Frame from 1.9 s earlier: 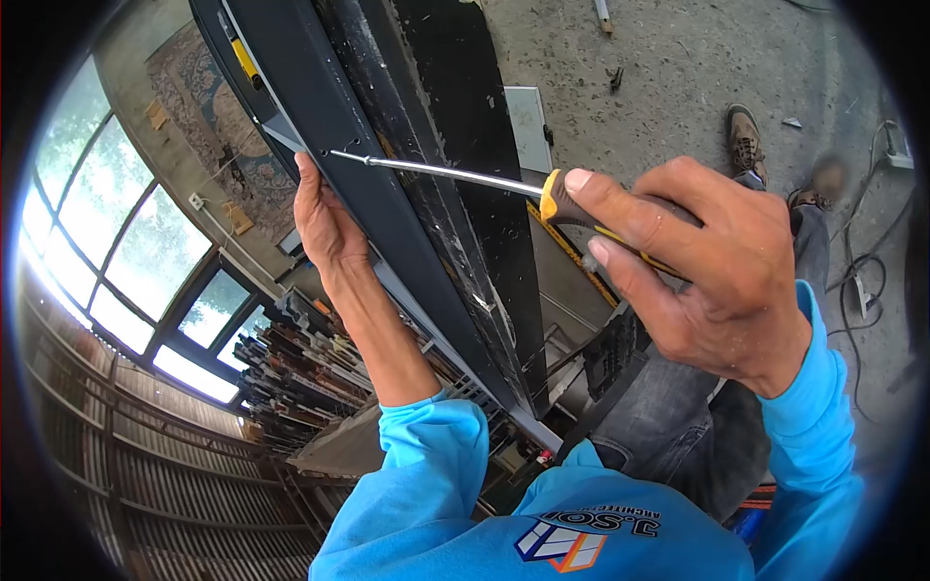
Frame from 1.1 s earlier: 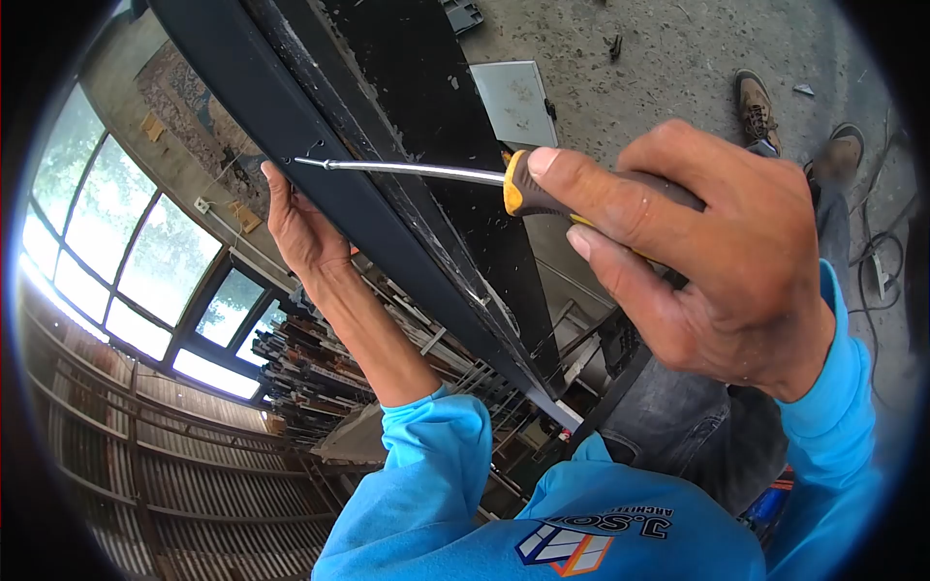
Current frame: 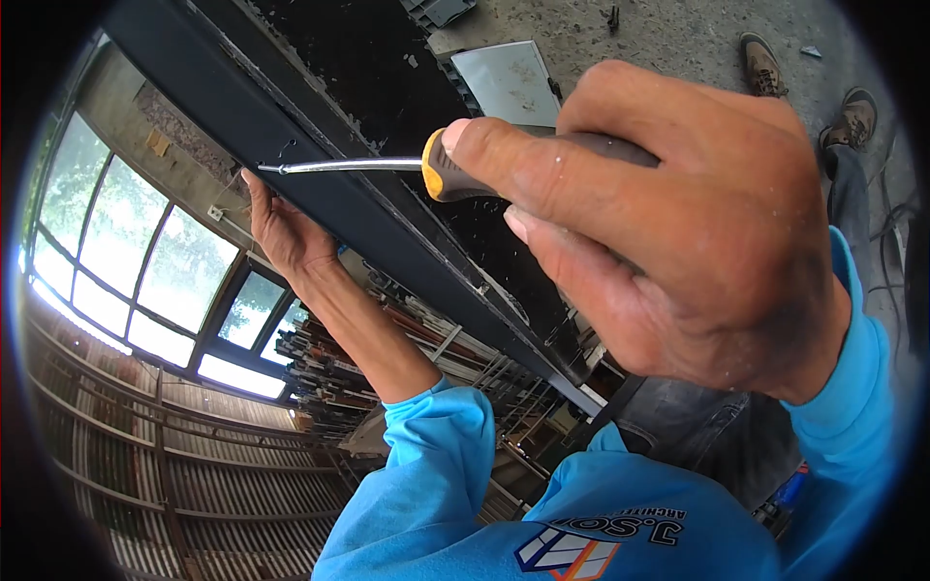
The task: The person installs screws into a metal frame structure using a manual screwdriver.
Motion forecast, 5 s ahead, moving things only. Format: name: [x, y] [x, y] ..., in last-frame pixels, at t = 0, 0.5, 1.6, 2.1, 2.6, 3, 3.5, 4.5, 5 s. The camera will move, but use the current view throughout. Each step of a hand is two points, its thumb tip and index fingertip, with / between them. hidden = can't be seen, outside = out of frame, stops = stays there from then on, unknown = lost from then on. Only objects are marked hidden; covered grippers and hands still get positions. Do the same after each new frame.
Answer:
yellow and brown screwdriver: [436, 164] [417, 173] [413, 168] [385, 174] [345, 190] [309, 216] [332, 205] [372, 198] [383, 178]
long silver screw: [272, 168] [250, 182] [255, 176] [242, 185] [224, 196] [202, 216] [217, 207] [298, 145] [301, 138]
left hand: [247, 177]/[260, 154] [248, 174]/[265, 149] [251, 174]/[266, 151] [251, 175]/[266, 152] [250, 174]/[267, 152] [256, 168]/[276, 149] [252, 165]/[278, 149] [262, 160]/[307, 164] [263, 157]/[312, 157]
right hand: [556, 204]/[468, 150] [555, 211]/[437, 155] [550, 207]/[443, 152] [528, 218]/[411, 156] [506, 241]/[377, 181] [452, 279]/[318, 218] [467, 327]/[336, 162] [374, 334]/[432, 229] [475, 310]/[384, 188]

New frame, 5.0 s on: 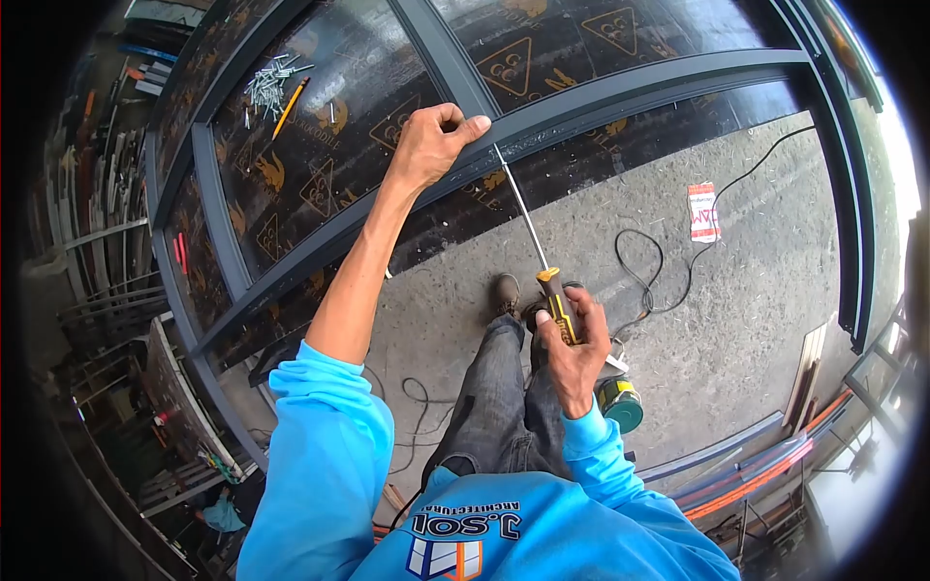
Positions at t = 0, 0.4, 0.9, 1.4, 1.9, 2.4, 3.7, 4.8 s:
long silver screw: [500, 155] [499, 155] [500, 154] [499, 156] [498, 156] [501, 161] [501, 176] [497, 170]
left hand: [490, 122]/[465, 141] [491, 123]/[466, 142] [491, 121]/[465, 145] [488, 99]/[439, 88] [466, 93]/[445, 27] [462, 110]/[490, 108] [453, 120]/[480, 113] [454, 122]/[480, 114]
right hand: [542, 317]/[570, 291] [577, 294]/[557, 277] [563, 302]/[539, 284] [558, 298]/[572, 272] [557, 303]/[578, 284] [553, 301]/[570, 270] [539, 297]/[541, 282] [559, 292]/[531, 279]

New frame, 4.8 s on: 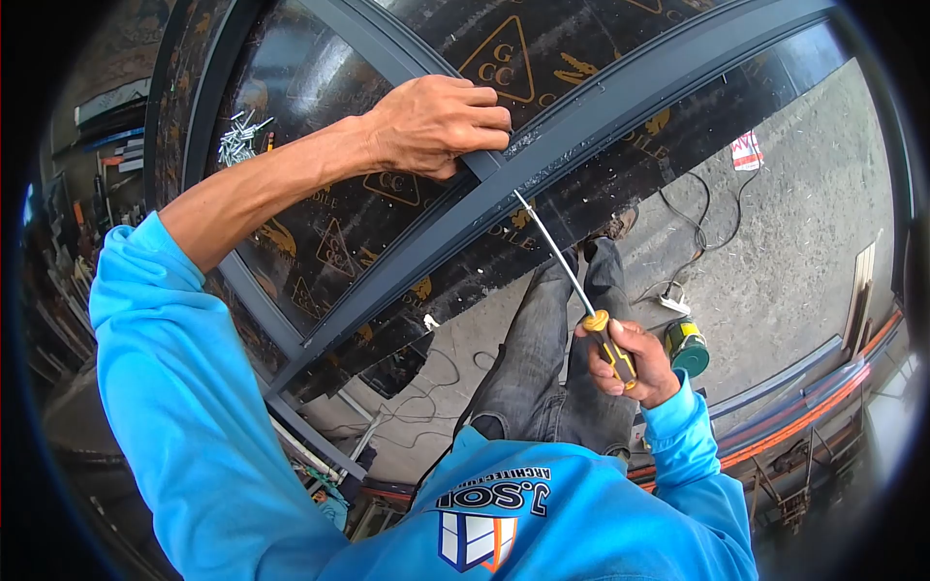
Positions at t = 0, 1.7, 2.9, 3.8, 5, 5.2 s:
yellow and brown screwdriver: [589, 308] [603, 304] [598, 305] [596, 304] [607, 301] [599, 306]
right hand: [614, 342]/[583, 321] [604, 346]/[623, 317] [617, 326]/[596, 318] [608, 333]/[598, 318] [614, 331]/[628, 302] [616, 322]/[594, 322]

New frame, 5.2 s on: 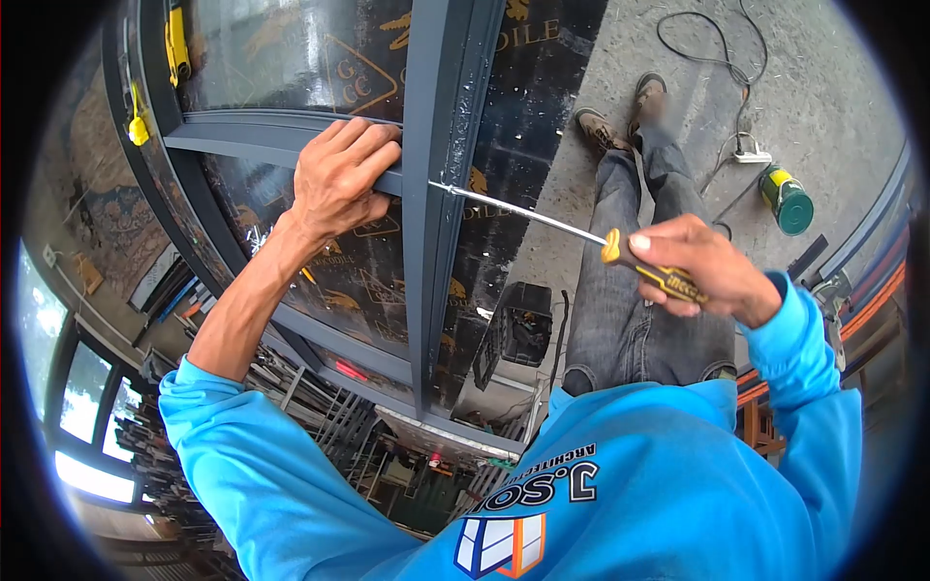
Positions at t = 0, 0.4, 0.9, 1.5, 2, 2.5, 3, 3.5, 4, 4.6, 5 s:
left hand: [374, 182]/[389, 151] [376, 179]/[388, 151] [377, 176]/[394, 149] [375, 181]/[391, 151] [372, 177]/[389, 148] [375, 172]/[388, 144] [382, 165]/[386, 127] [380, 161]/[383, 138] [396, 197]/[382, 135] [436, 184]/[383, 127] [434, 180]/[356, 114]
right hand: [628, 254]/[610, 260] [631, 259]/[631, 229] [634, 265]/[640, 222] [632, 271]/[647, 230] [630, 287]/[629, 249] [635, 241]/[616, 239] [631, 290]/[638, 239] [630, 267]/[618, 250] [622, 297]/[634, 257] [626, 275]/[627, 234] [623, 275]/[622, 225]

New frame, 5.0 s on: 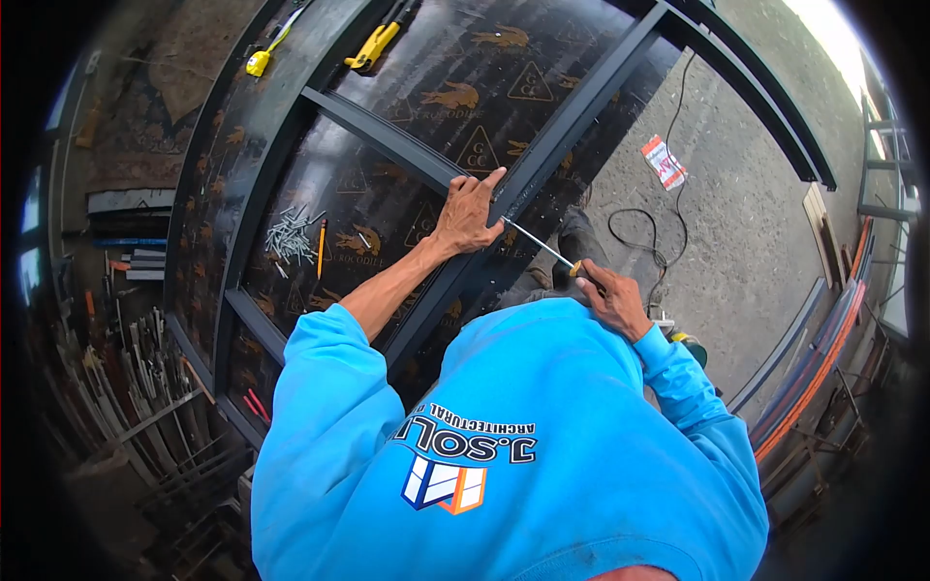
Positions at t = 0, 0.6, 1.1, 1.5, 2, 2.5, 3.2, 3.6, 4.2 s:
yellow and brown screwdriver: [570, 264] [664, 295] [641, 306] [620, 316] [443, 381] [442, 503] [410, 462] [401, 452] [394, 452]
long silver screw: hidden hidden hidden hidden [337, 308] [380, 463] [342, 405] [330, 405] [328, 407]
left hand: [498, 220]/[500, 166] [463, 163]/[408, 163] [437, 176]/[401, 168] [316, 219]/[311, 214] [333, 326]/[336, 316] [380, 493]/[381, 490] [362, 437]/[369, 432] [353, 432]/[365, 429] [349, 430]/[360, 425]
right hand: [581, 286]/[583, 263] [655, 309]/[659, 306] [679, 311]/[682, 310] [619, 313]/[626, 313] [465, 406]/[476, 369] [461, 512]/[456, 497] [422, 477]/[422, 471] [416, 467]/[416, 459] [414, 468]/[414, 460]

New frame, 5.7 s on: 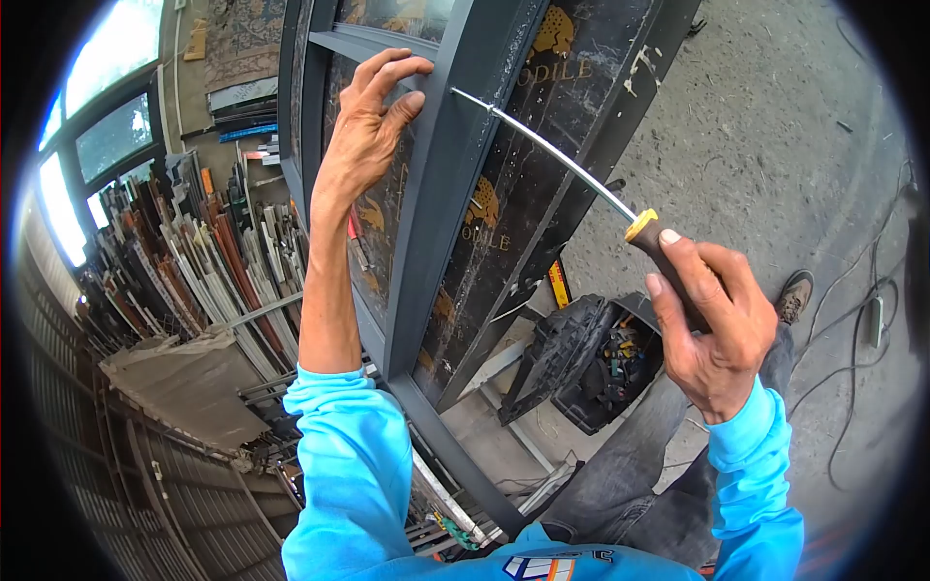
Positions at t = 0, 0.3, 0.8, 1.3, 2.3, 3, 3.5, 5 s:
yellow and brown screwdriver: [636, 222] [657, 223] outside outside hidden hidden hidden hidden
long silver screw: [472, 99] [500, 103] [462, 109] [486, 108] [470, 99] stops
left hand: [424, 97]/[427, 68] [424, 97]/[432, 70] [413, 100]/[399, 68] [430, 104]/[431, 59] [429, 90]/[433, 63] [431, 101]/[438, 85] stops
right hand: [661, 283]/[671, 236] [685, 286]/[702, 234] unknown

